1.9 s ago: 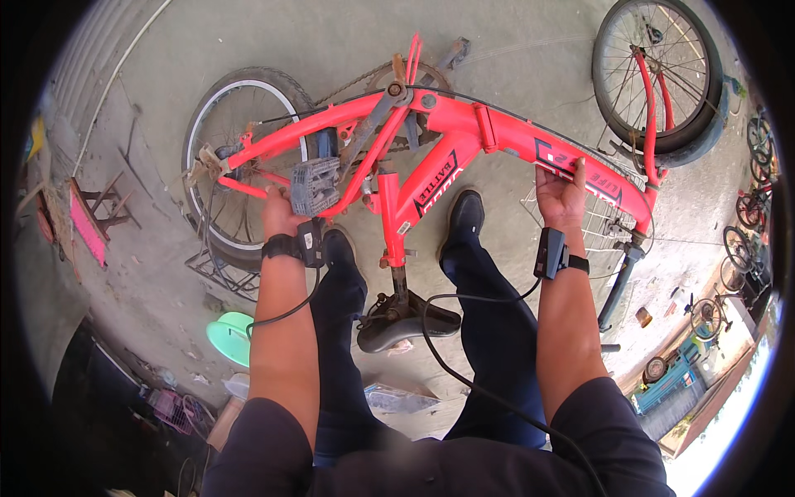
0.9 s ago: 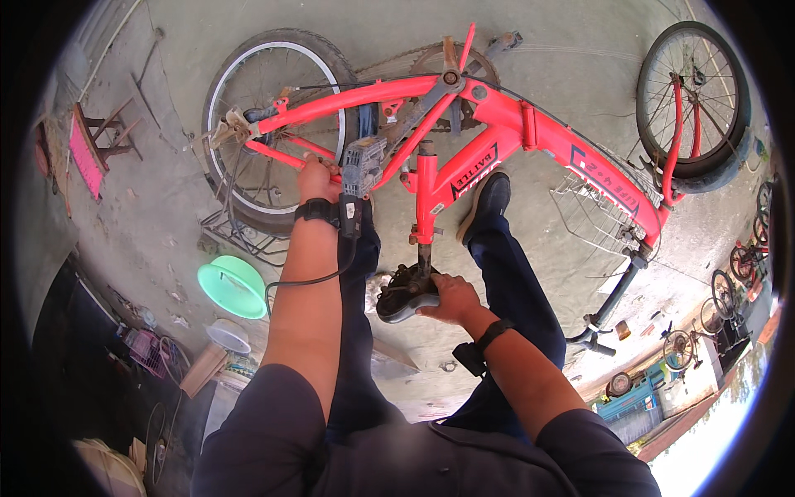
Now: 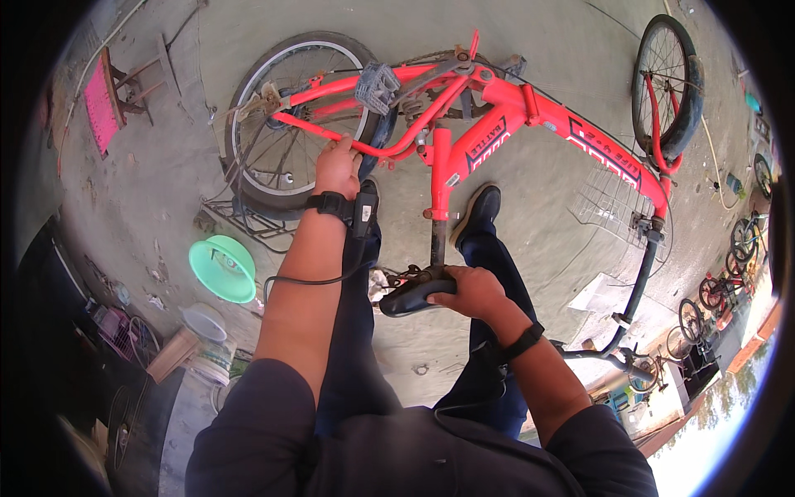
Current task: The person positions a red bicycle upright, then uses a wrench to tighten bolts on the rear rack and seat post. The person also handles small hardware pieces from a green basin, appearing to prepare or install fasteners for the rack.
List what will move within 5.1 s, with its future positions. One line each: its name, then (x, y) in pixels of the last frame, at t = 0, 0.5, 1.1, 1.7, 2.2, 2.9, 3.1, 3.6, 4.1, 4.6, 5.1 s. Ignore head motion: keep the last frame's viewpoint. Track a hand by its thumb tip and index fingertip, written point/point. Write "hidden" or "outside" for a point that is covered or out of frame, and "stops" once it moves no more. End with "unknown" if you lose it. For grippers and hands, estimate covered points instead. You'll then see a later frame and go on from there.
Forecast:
red bicycle: (478, 99) (449, 185) (391, 280) (468, 398) (469, 430) (427, 473) (450, 469) outside (210, 431) (190, 424) (106, 173)
left hand: (345, 134)/(347, 135) (263, 309)/(238, 301) (261, 313)/(270, 307) (299, 377)/(312, 379) (259, 360)/(279, 363) (220, 349)/(242, 348) (233, 356)/(251, 348) (198, 375)/(205, 361) (115, 357)/(119, 347) (85, 341)/(91, 330) unknown
right hand: (432, 302)/(444, 279) (422, 349)/(442, 332) (417, 394)/(436, 377) (512, 449)/(532, 425) (542, 478)/(575, 418) outside outside outside outside outside unknown

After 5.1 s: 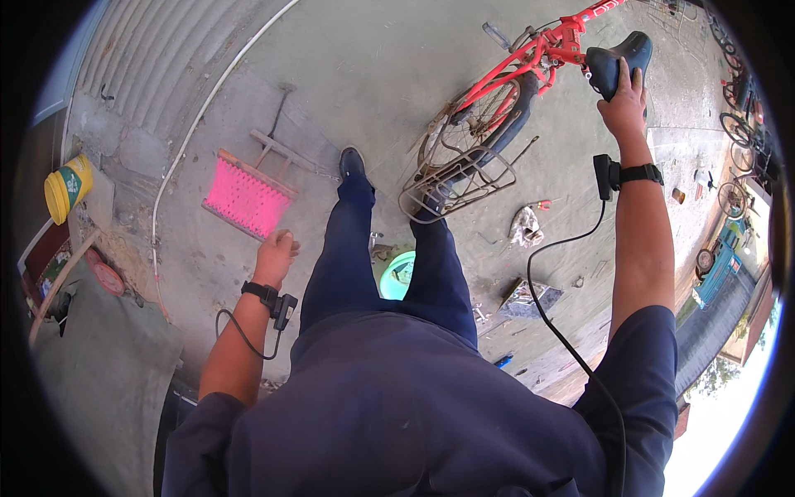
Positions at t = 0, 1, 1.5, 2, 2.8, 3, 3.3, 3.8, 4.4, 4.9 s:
red bicycle: (540, 52) (582, 2) outside outside outside outside outside outside outside outside
left hand: (290, 232)/(291, 231) (290, 59)/(289, 71) outside outside outside outside outside outside outside outside
right hand: (605, 98)/(621, 56) (628, 69)/(638, 38) (639, 53)/(651, 27) (646, 51)/(657, 21) (644, 28)/(655, 6) unknown

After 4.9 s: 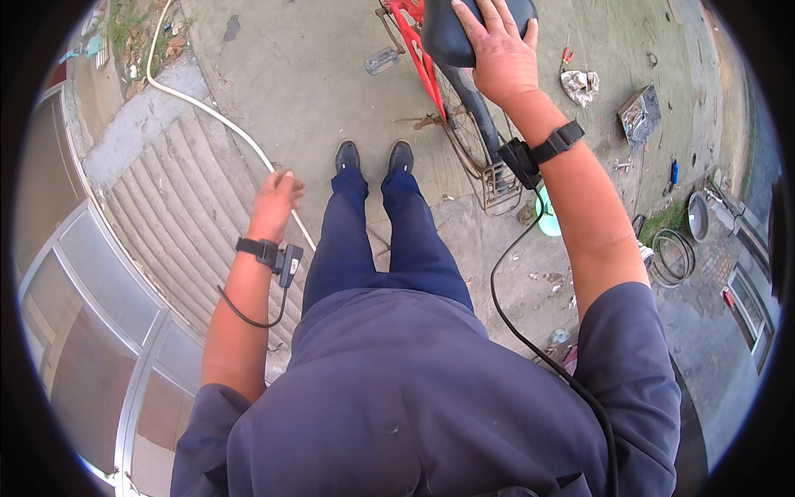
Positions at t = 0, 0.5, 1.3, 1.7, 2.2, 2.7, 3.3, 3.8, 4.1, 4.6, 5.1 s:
red bicycle: (414, 15) (477, 41) (506, 2) (561, 5) outside outside outside outside outside outside outside
left hand: (290, 172)/(292, 172) outside outside outside outside outside outside outside outside outside outside
right hand: (480, 51)/(463, 4) (500, 41)/outside (551, 143)/(545, 151) (573, 126)/(557, 125) (595, 112)/(588, 110) (604, 93)/(594, 92) (614, 97)/(602, 96) (632, 84)/(622, 84) (620, 84)/(610, 82) (621, 90)/(610, 86) (620, 91)/(612, 91)

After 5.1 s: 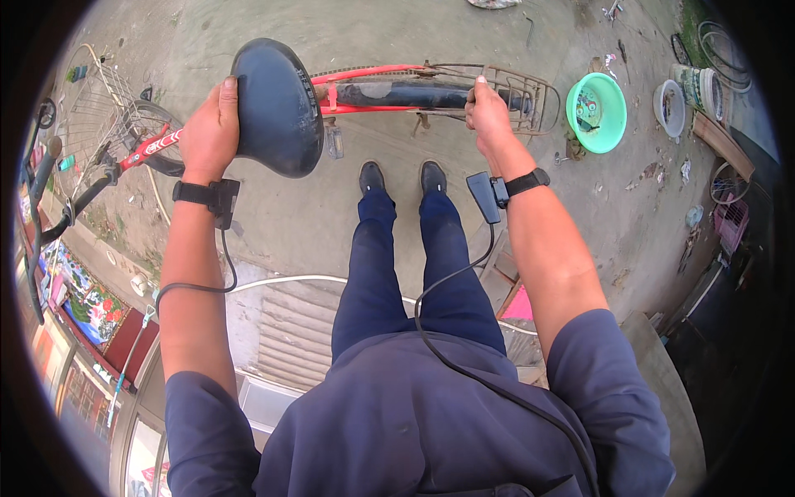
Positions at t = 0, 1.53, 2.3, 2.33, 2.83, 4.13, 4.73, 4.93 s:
red bicycle: (280, 102) (357, 17) (343, 19) (344, 18) (357, 24) (429, 113) (469, 104) (465, 96)
left hand: (230, 80)/(229, 91) (243, 47)/(253, 75) (248, 42)/(250, 74) (249, 41)/(252, 73) (247, 43)/(252, 72) (448, 211)/(434, 211) (507, 139)/(504, 135) (505, 128)/(502, 123)
right hand: (480, 78)/(469, 98) (563, 64)/(558, 83) (560, 70)/(557, 89) (561, 71)/(558, 90) (560, 75)/(554, 87) (555, 101)/(546, 88) (541, 100)/(531, 86) (536, 100)/(527, 83)

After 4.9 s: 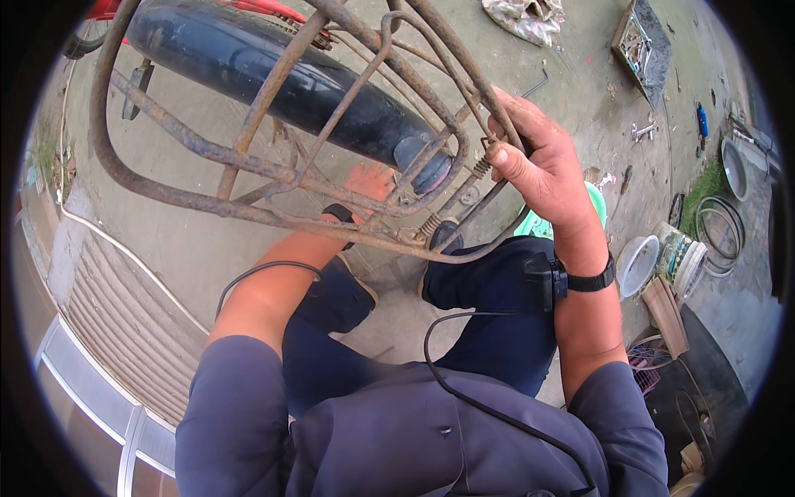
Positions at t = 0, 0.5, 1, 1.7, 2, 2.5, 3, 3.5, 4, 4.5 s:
red bicycle: (199, 31) (170, 46) (179, 91) (150, 129) (143, 137) (140, 138) (159, 134) stops
silver open-end wrench: hidden (389, 195) (363, 220) (299, 283) (219, 246) (229, 216) (249, 205) (260, 199) (263, 198) (265, 191)
left hand: (386, 198)/(388, 186) (370, 181)/(371, 173) (352, 215)/(350, 211) (290, 305)/(294, 292) (222, 249)/(234, 253) (222, 208)/(239, 211) (241, 195)/(258, 195) (255, 194)/(268, 192) (259, 192)/(272, 189) (260, 185)/(272, 183)
right hand: (482, 154)/(481, 94) (470, 155)/(472, 97) (449, 177)/(457, 116) (442, 226)/(449, 167) (433, 239)/(437, 192) (423, 240)/(426, 206) (432, 223)/(430, 189) (426, 225)/(426, 184) (429, 227)/(429, 183) (426, 223)/(427, 178)

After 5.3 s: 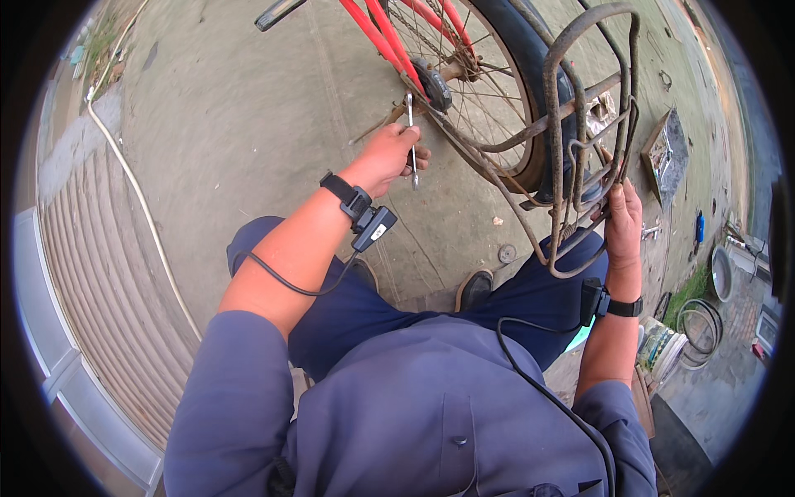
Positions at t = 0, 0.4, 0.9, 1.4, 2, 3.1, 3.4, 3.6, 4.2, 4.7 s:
red bicycle: (385, 19) (390, 16) (394, 2) outside outside outside outside outside outside outside
silver open-end wrench: (412, 140) (371, 76) (395, 92) (412, 106) (405, 95) (400, 82) (406, 69) (408, 63) (389, 50) (394, 66)
left hand: (415, 125)/(417, 137) (385, 78)/(381, 75) (407, 92)/(412, 86) (424, 106)/(431, 99) (419, 96)/(423, 88) (419, 81)/(419, 78) (419, 66)/(408, 53) (418, 53)/(401, 36) (384, 19)/(376, 23) (393, 45)/(381, 45)
right hand: (614, 181)/(602, 163) (616, 179)/(604, 160) (618, 179)/(607, 159) (620, 177)/(608, 158) (626, 184)/(615, 159) (622, 180)/(611, 158) (625, 179)/(613, 155) (623, 175)/(614, 152) (618, 158)/(611, 140) (622, 170)/(612, 157)

